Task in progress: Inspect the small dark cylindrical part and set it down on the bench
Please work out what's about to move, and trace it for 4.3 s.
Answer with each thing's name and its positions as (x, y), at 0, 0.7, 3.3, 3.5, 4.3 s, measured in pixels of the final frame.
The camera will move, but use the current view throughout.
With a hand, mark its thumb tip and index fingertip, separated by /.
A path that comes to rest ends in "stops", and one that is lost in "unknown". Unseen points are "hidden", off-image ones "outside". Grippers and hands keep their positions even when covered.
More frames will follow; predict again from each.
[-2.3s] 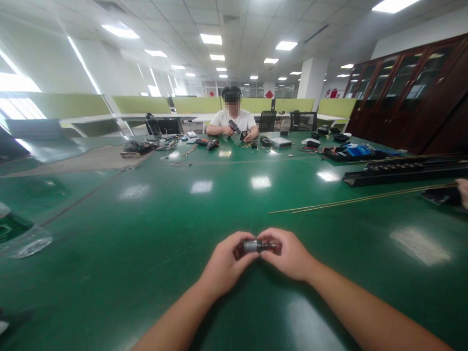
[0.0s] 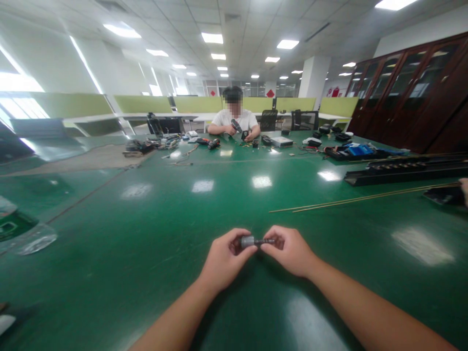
small dark cylindrical part with silver band and shaft: (251, 241) (248, 240) hidden outside hidden
right hand: (263, 247)/(264, 246) (263, 246)/(265, 244) (259, 244)/(259, 241) (254, 262)/(255, 256) (262, 267)/(255, 263)

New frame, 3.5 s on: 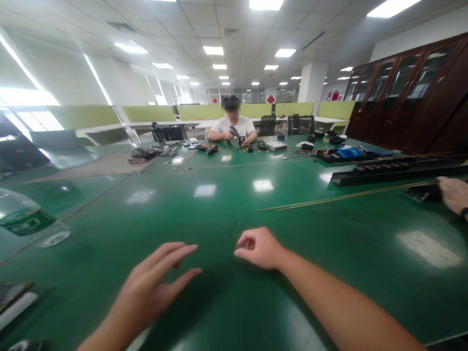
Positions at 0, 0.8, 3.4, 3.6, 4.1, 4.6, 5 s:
small dark cylindrical part with silver band and shaft: (24, 347) hidden hidden (218, 232) (232, 241) stops
left hand: (206, 271)/(212, 251) (245, 261)/(250, 257) unknown
right hand: (235, 254)/(238, 249) (243, 259)/(238, 256) (234, 260)/(237, 254) (241, 245)/(239, 239) (244, 248)/(240, 239) (243, 239)/(239, 239) (243, 238)/(239, 239)

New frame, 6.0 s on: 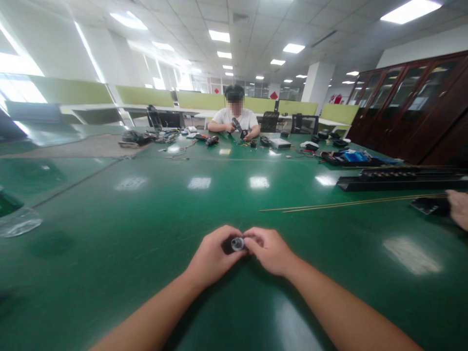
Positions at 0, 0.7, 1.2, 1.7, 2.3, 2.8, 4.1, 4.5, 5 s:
small dark cylindrical part with silver band and shaft: (236, 244) (237, 243) (237, 241) (234, 239) (240, 239) (238, 240) (239, 235) (237, 232) (235, 231)
left hand: (244, 249)/(243, 241) (242, 246)/(244, 239) (239, 246)/(242, 231) (237, 243)/(241, 236) (244, 246)/(248, 234) (243, 245)/(243, 235) (241, 240)/(243, 230) (240, 238)/(242, 227) (239, 236)/(239, 225)
right hand: (245, 241)/(240, 240) (245, 242)/(240, 239) (246, 240)/(242, 241) (262, 232)/(253, 223) (252, 243)/(245, 232) (250, 241)/(245, 238) (251, 239)/(248, 236) (250, 235)/(249, 235) (254, 227)/(255, 236)

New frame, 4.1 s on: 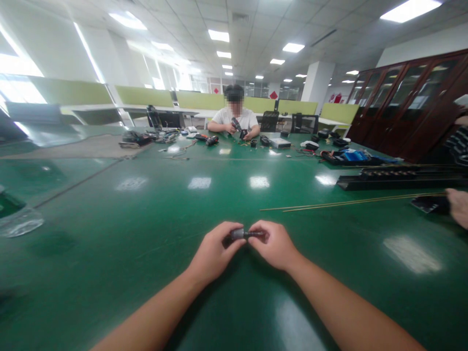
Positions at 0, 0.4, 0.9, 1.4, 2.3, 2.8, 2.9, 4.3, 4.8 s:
small dark cylindrical part with silver band and shaft: (240, 234) (237, 232) (236, 230) (224, 220) (157, 269) (54, 346) outside outside (132, 300)
left hand: (242, 240)/(243, 229) (241, 237)/(242, 226) (239, 235)/(240, 224) (232, 224)/(227, 215) unknown
right hand: (251, 238)/(248, 235) (250, 234)/(250, 234) (254, 226)/(256, 235) (257, 221)/(261, 239) (249, 228)/(260, 245) (242, 236)/(248, 245) (240, 240)/(246, 250) (236, 257)/(238, 258) (235, 258)/(237, 258)

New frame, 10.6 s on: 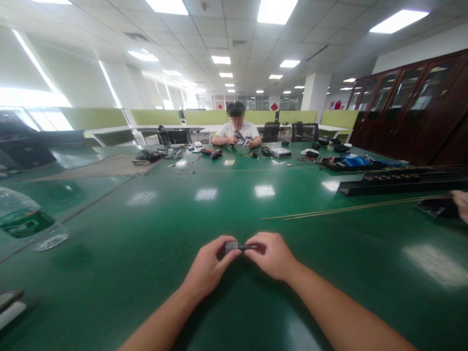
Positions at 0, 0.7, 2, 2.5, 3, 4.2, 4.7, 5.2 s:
small dark cylindrical part with silver band and shaft: (233, 247) (232, 246) (204, 234) (148, 275) outside outside (104, 288) (144, 248)
left hand: (237, 250)/(237, 245) (236, 249)/(236, 244) (212, 235)/(202, 229) unknown
right hand: (246, 252)/(244, 250) (248, 250)/(247, 249) (250, 245)/(250, 245) (246, 253)/(246, 252) (244, 262)/(248, 264) (240, 283)/(243, 277) (241, 284)/(243, 277) (240, 282)/(240, 270)

